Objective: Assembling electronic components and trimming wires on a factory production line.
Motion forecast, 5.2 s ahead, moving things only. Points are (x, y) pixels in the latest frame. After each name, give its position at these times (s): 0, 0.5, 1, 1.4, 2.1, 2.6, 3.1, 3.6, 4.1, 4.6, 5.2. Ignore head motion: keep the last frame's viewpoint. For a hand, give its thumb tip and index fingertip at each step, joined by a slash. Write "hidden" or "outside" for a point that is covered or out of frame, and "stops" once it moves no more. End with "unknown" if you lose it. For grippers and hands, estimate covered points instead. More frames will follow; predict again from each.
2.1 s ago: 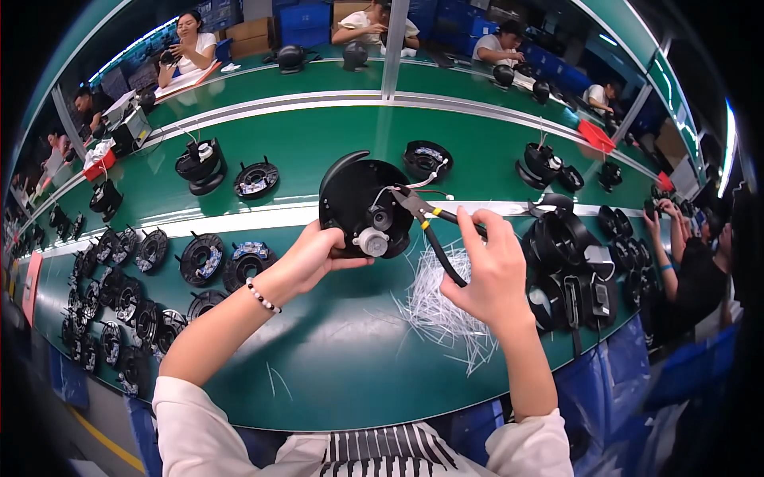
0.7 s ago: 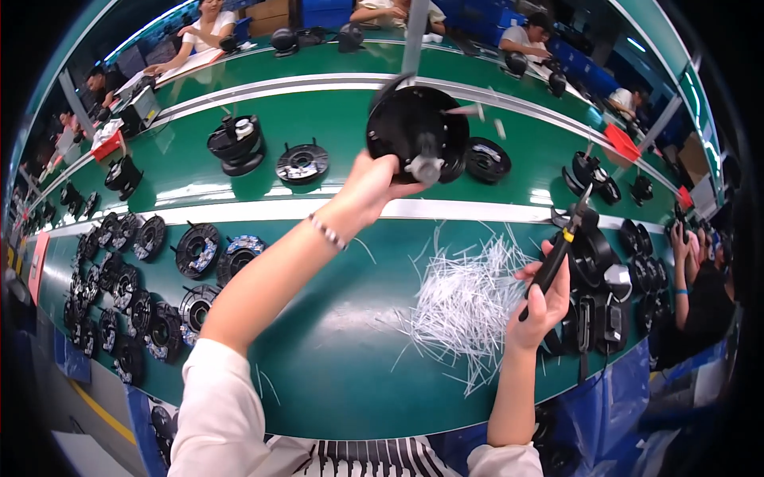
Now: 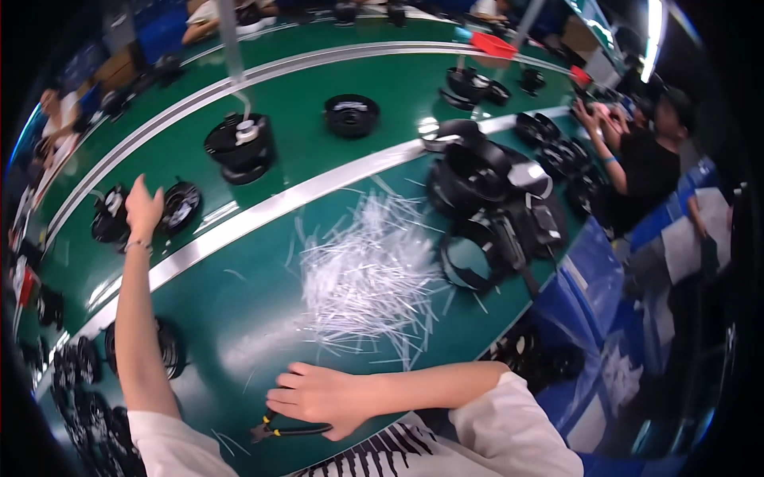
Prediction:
black and yellow wire cutters: (277, 428) (275, 422) (275, 422) (275, 422) (275, 422) (275, 422) (275, 422) (275, 422) (275, 422) (280, 419) (394, 307)
black motor housing with wires: (111, 215) (111, 215) (111, 215) (111, 215) (111, 215) (111, 215) (111, 215) (111, 215) (111, 215) (111, 215) (222, 150)
black disc with blue circuit board: (178, 207) (198, 179) (191, 219) (221, 250) (256, 282) (249, 308) (251, 315) (245, 320) (188, 232) (158, 224) (158, 224)
black plastic ring cover: (470, 256) (481, 257) (335, 369) (290, 373) (267, 283) (251, 309) (249, 317) (243, 320) (186, 230) (158, 226) (158, 226)
left hand: (161, 187)/(149, 178) (178, 189)/(181, 183) (184, 257)/(178, 222) (229, 289)/(199, 253) (268, 334)/(251, 263) (208, 282)/(248, 266) (190, 276)/(262, 264) (215, 300)/(248, 283) (145, 225)/(165, 217) (146, 180)/(145, 170) (283, 140)/(268, 124)
right hand: (328, 427)/(282, 400) (490, 285)/(504, 269) (300, 409)/(321, 413) (311, 412)/(271, 342) (252, 327)/(295, 221) (249, 362)/(262, 254) (255, 362)/(253, 259) (244, 361)/(253, 262) (260, 416)/(222, 353) (331, 428)/(281, 391) (432, 361)/(375, 317)

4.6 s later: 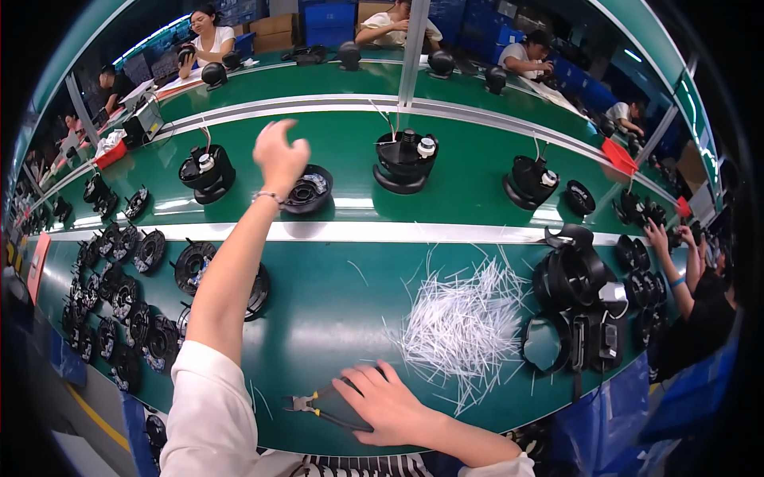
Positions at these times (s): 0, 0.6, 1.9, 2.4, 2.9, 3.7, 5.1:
black and yellow wire cutters: (318, 404) (490, 351) (438, 290) (443, 297) (405, 340) (439, 312) (318, 417)
black motor housing with wires: (405, 161) (425, 160) (366, 279) (372, 279) (331, 180) (448, 180) (448, 180)
black motor housing with wires: (208, 173) (208, 173) (208, 173) (208, 173) (208, 173) (307, 159) (337, 163)
left hand: (296, 146)/(298, 137) (436, 178)/(425, 158) (341, 313)/(357, 282) (346, 314)/(365, 282) (332, 192)/(346, 194) (303, 184)/(312, 181) (307, 164)/(313, 176)
right hand: (359, 432)/(338, 382) (498, 402)/(470, 353) (466, 325)/(471, 276) (467, 328)/(469, 289) (418, 351)/(422, 320) (446, 329)/(457, 294) (349, 435)/(323, 403)

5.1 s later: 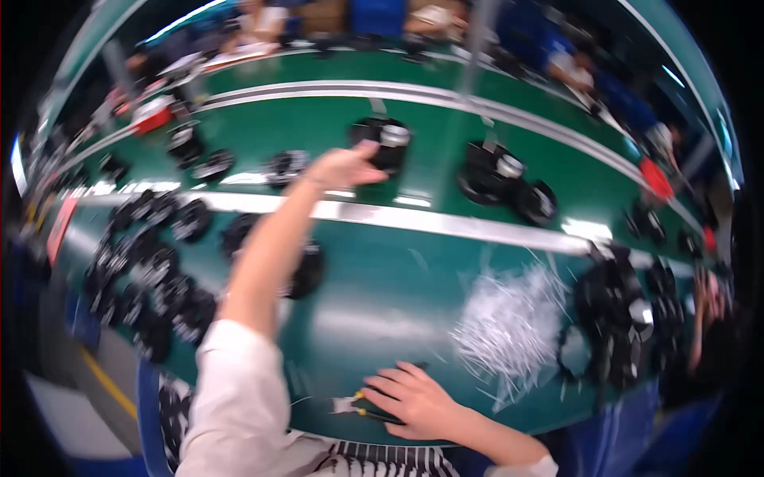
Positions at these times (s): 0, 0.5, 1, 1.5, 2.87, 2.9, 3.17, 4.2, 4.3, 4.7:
black disc with blue circuit board: (286, 168) (290, 169) (347, 236) (350, 298) (338, 329) (339, 329) (334, 336) (432, 217) (446, 194) (437, 167)
black plastic ring cover: (575, 353) (584, 347) (577, 383) (450, 391) (320, 337) (319, 337) (313, 341) (431, 214) (443, 193) (438, 167)
left hand: (367, 146)/(370, 160) (276, 156)/(268, 141) (322, 233)/(326, 208) (336, 306)/(334, 279) (313, 287)/(360, 289) (314, 287)/(361, 289) (307, 285)/(351, 292) (393, 180)/(406, 191) (398, 161)/(403, 166) (419, 126)/(420, 149)
right hand: (388, 424)/(367, 389) (560, 379)/(583, 359) (546, 394)/(561, 408) (445, 409)/(486, 342) (347, 378)/(358, 265) (345, 378)/(361, 264) (334, 379)/(334, 279) (518, 294)/(561, 249) (583, 277)/(612, 255) (531, 237)/(553, 206)

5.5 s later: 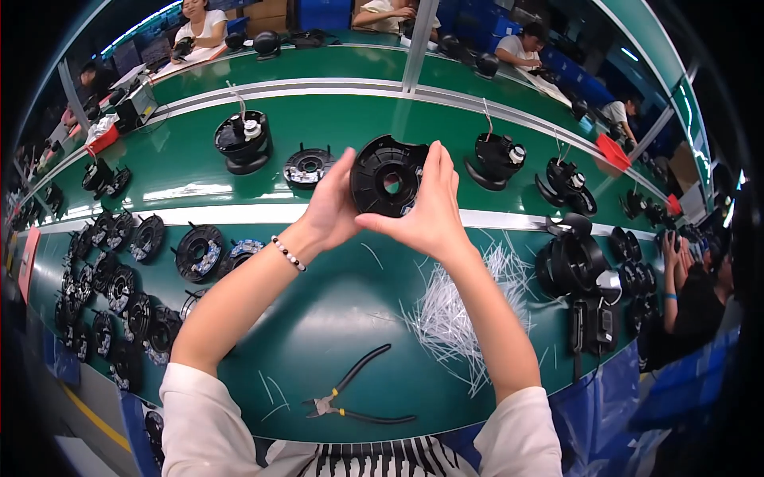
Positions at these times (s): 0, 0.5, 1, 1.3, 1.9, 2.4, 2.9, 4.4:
black and yellow wire cutters: (337, 403) (337, 403) (337, 403) (337, 403) (337, 403) (337, 403) (337, 403) (514, 230)
black disc with blue circuit board: (390, 181) (356, 252) (357, 263) (355, 270) (353, 265) (400, 260) (487, 209) (563, 196)
black plastic ring cover: (392, 179) (357, 252) (360, 260) (357, 267) (355, 262) (400, 258) (487, 207) (563, 197)
black disc with blue circuit board: (309, 167) (309, 167) (309, 167) (309, 167) (309, 167) (309, 167) (309, 167) (330, 245)
left hand: (353, 149)/(394, 156) (305, 187)/(374, 198) (305, 217)/(373, 215) (306, 228)/(372, 225) (321, 233)/(363, 228) (364, 211)/(392, 228) (460, 182)/(467, 198) (334, 228)/(347, 217)
right hand: (366, 223)/(444, 146) (341, 302)/(397, 183) (328, 308)/(415, 212) (332, 315)/(409, 217) (324, 305)/(403, 227) (418, 297)/(414, 263) (485, 267)/(515, 217) (519, 272)/(522, 230)

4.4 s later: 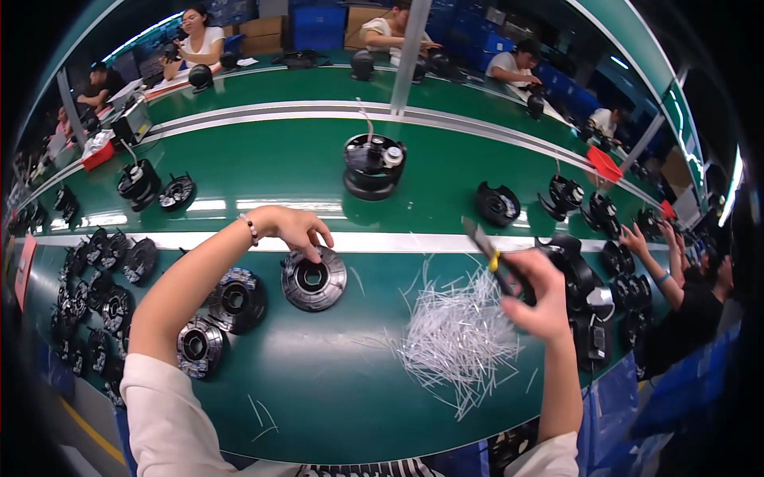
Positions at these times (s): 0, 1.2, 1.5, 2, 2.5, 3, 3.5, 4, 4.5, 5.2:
black and yellow wire cutters: (495, 260) (456, 189) (456, 202) (424, 328) (328, 420) stops
black motor housing with wires: (372, 165) (384, 208) (388, 233) (376, 182) (415, 211) stops
black disc with blue circuit board: (313, 278) (292, 286) (292, 286) (292, 286) (292, 286) (289, 291) (269, 314) (273, 315) (284, 314) (271, 313)
black plastic ring cover: (559, 246) (559, 246) (559, 246) (559, 246) (559, 246) (559, 246) (561, 237) (536, 232) (445, 239) (327, 356)
left hand: (320, 257)/(333, 245) (376, 219)/(383, 185) (371, 233)/(382, 195) (374, 187)/(376, 181) (377, 196)/(352, 202) (279, 277)/(284, 257) (254, 315)/(251, 292) (252, 319)/(254, 299) (278, 336)/(259, 294) (255, 352)/(237, 286)
right hand: (501, 302)/(505, 259) (491, 232)/(486, 180) (493, 238)/(486, 195) (436, 363)/(445, 316) (356, 459)/(347, 413) (569, 280)/(585, 274) (563, 227)/(565, 228) (541, 247)/(547, 233) (440, 273)/(451, 273) (334, 394)/(329, 307)

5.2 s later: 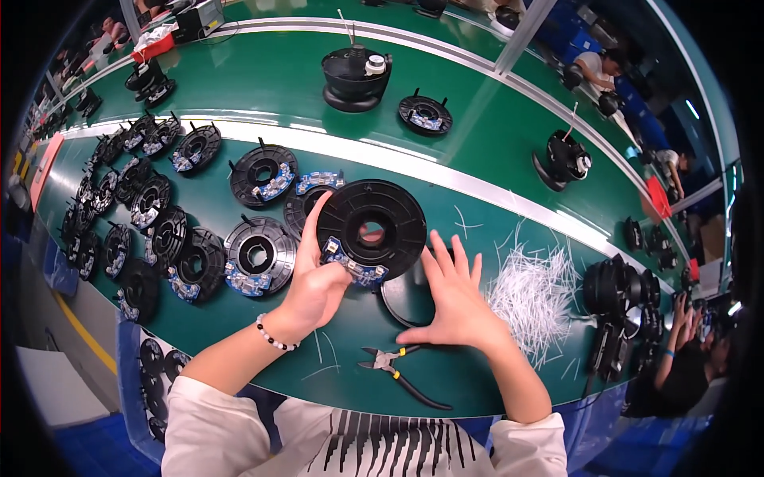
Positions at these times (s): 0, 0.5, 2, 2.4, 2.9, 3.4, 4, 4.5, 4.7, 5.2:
black disc with blue circuit board: (371, 231) (392, 260) (376, 280) (382, 288) (413, 296) (396, 281) (384, 291) (384, 302) (379, 297) (405, 267)
black plastic ring cover: (412, 292) (417, 264) (389, 290) (388, 292) (415, 299) (404, 281) (385, 292) (385, 302) (380, 297) (410, 268)
left hand: (347, 272)/(334, 193) (375, 318)/(392, 248) (342, 228)/(401, 243) (352, 237)/(400, 250) (380, 271)/(408, 264) (362, 255)/(388, 240) (347, 238)/(397, 247) (338, 226)/(410, 260) (350, 246)/(400, 262) (379, 212)/(422, 235)
right hand: (406, 335)/(428, 240) (390, 319)/(460, 213) (373, 344)/(427, 233) (380, 352)/(424, 222) (428, 355)/(445, 221) (392, 336)/(451, 215) (379, 347)/(410, 230) (394, 357)/(399, 237) (382, 351)/(399, 237) (419, 315)/(431, 277)

